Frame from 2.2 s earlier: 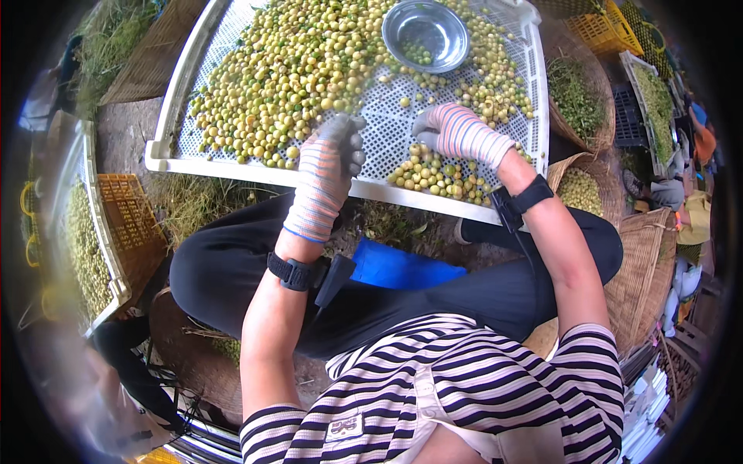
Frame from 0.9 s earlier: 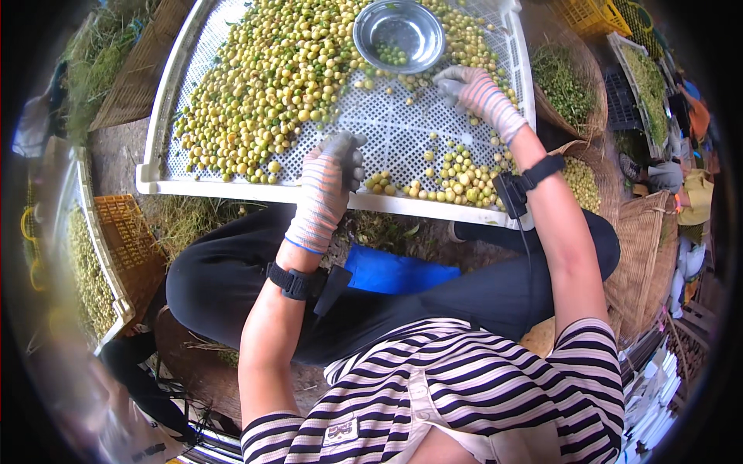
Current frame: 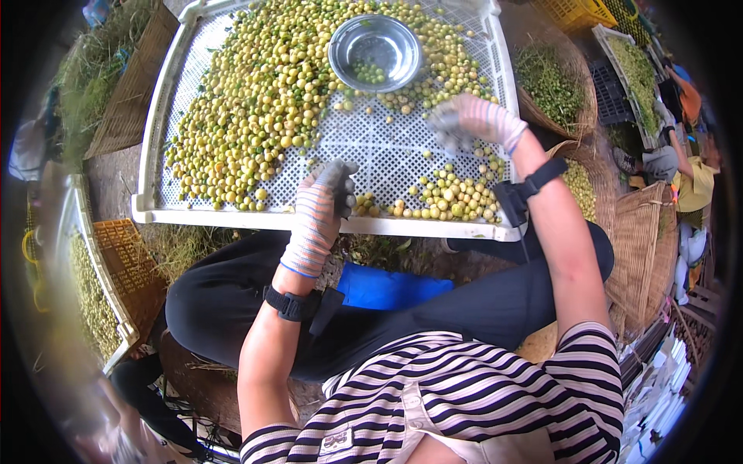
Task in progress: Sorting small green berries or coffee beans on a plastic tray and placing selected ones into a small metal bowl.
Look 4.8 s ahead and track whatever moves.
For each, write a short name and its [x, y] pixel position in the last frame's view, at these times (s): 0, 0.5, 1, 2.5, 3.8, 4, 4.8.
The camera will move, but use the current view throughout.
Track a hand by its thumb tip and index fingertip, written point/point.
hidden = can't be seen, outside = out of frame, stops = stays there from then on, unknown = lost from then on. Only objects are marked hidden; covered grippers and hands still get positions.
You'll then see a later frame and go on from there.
left hand: [334, 160]/[351, 167] [343, 161]/[357, 168] [354, 159]/[367, 167] [399, 149]/[411, 158] [434, 133]/[447, 145] [435, 133]/[446, 150] [370, 176]/[400, 194]
right hand: [435, 124]/[433, 129] [438, 98]/[435, 100] [431, 123]/[426, 113] [484, 134]/[463, 129] [440, 134]/[436, 134] [441, 136]/[436, 137] [434, 225]/[425, 220]

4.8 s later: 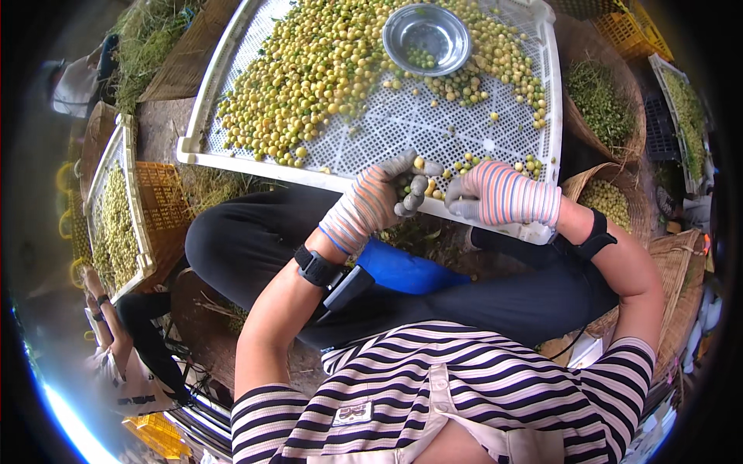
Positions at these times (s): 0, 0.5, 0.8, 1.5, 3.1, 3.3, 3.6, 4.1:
handful of green berries: [404, 186] [441, 183] [437, 185] hidden [435, 66] [429, 53] hidden hidden
left hand: [405, 149]/[432, 172] [457, 153]/[467, 176] [457, 159]/[466, 174] [453, 132]/[461, 147] [405, 56]/[432, 52] [444, 28]/[429, 13] [465, 113]/[474, 120] [483, 181]/[484, 169]
right hand: [460, 210]/[453, 205] [596, 191]/[589, 165] [639, 406]/[644, 402] [573, 122]/[568, 108] [500, 123]/[494, 122] [501, 126]/[487, 110] [490, 117]/[473, 97] [548, 94]/[544, 91]

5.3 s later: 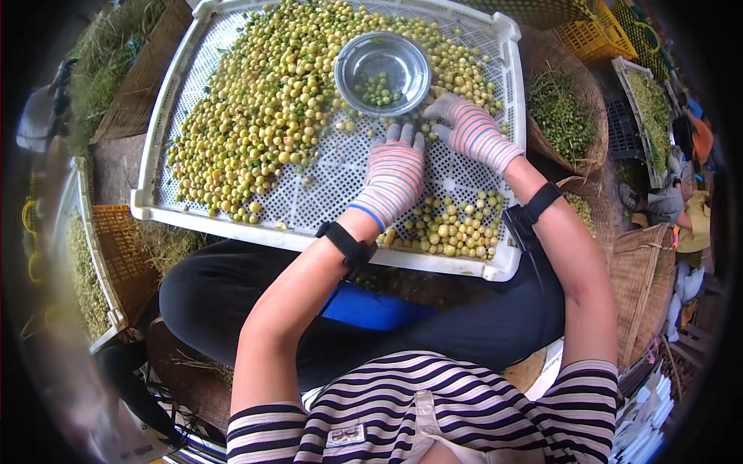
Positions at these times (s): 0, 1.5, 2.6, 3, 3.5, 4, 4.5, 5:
left hand: [413, 165]/[418, 136] [398, 169]/[403, 180] [367, 167]/[377, 167] [374, 168]/[381, 171] [377, 159]/[368, 135] [396, 171]/[395, 171] [400, 176]/[401, 178] [413, 192]/[403, 189]
right hand: [436, 127]/[428, 114] [408, 177]/[398, 167] [410, 163]/[414, 152] [451, 163]/[451, 159] [471, 168]/[475, 169] [454, 121]/[454, 113] [440, 146]/[437, 142] [414, 166]/[417, 167]

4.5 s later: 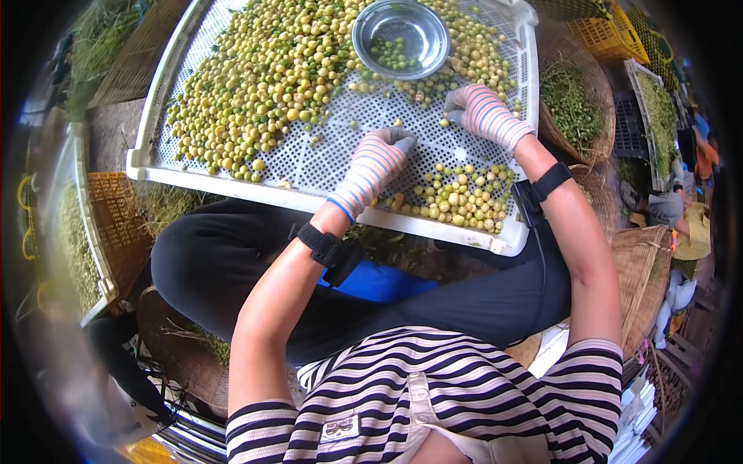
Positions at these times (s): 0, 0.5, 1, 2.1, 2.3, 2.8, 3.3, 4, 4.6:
small metal bowl: [401, 38] [401, 38] [401, 38] [371, 21] [308, 21] [259, 88] [326, 61] [363, 50] [363, 50]
left hand: [412, 142]/[411, 145] [424, 159]/[413, 156] [416, 152]/[411, 128] [358, 53]/[356, 63] [278, 64]/[273, 91] [231, 124]/[228, 148] [308, 83]/[307, 99] [373, 102]/[373, 120] [424, 112]/[413, 98]
right hand: [452, 116]/[449, 113] [427, 133]/[428, 134] [508, 133]/[507, 126] [415, 60]/[411, 69] [449, 32]/[465, 18] [368, 74]/[359, 46] [445, 89]/[431, 70] [420, 92]/[425, 87] [423, 119]/[424, 116]

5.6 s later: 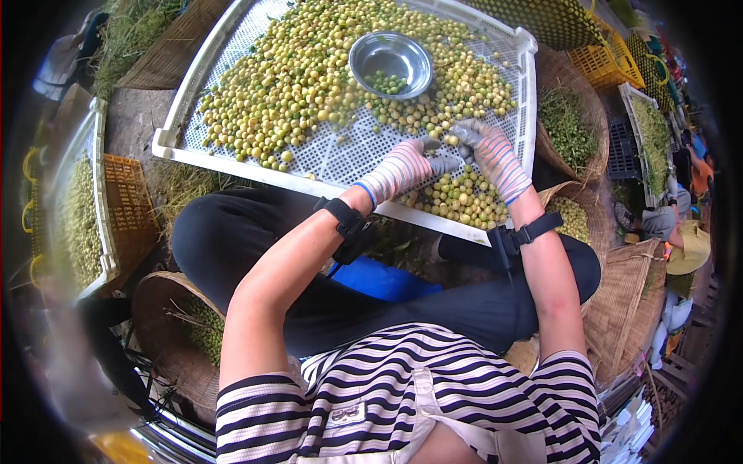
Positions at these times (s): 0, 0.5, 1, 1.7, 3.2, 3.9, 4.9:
left hand: [455, 164]/[443, 151] [414, 120]/[429, 139] [401, 116]/[421, 134] [407, 128]/[417, 143] [350, 111]/[356, 113] [374, 122]/[382, 125] [394, 132]/[401, 139]
right hand: [455, 128]/[452, 126] [444, 166]/[445, 173] [440, 182]/[438, 182] [428, 138]/[424, 135] [391, 113]/[388, 111] [418, 118]/[416, 117] [426, 134]/[422, 129]

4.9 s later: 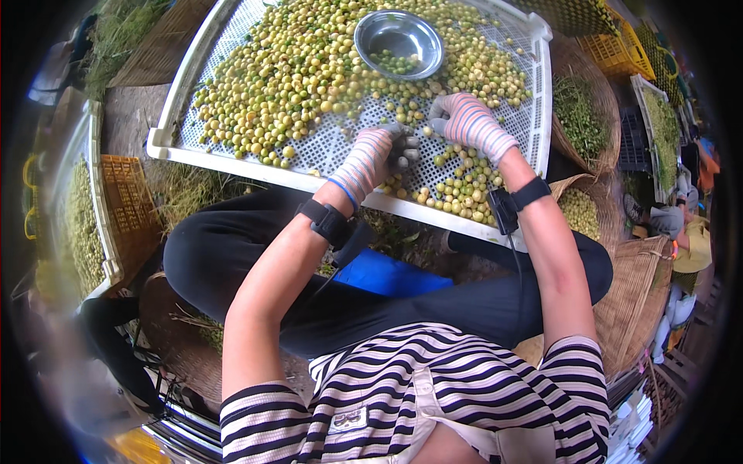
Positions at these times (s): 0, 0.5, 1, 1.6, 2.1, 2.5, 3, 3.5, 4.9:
left hand: [403, 123]/[411, 131] [403, 127]/[409, 130] [405, 129]/[412, 135] [410, 131]/[416, 136] [393, 93]/[404, 96] [409, 44]/[405, 30] [390, 95]/[389, 96] [421, 169]/[421, 163] [395, 128]/[396, 117]
right hand: [437, 124]/[433, 119] [455, 134]/[451, 129] [455, 124]/[448, 117] [471, 139]/[472, 138] [443, 196]/[434, 184] [496, 131]/[501, 130] [475, 124]/[478, 123] [444, 124]/[435, 114] [427, 119]/[426, 109]

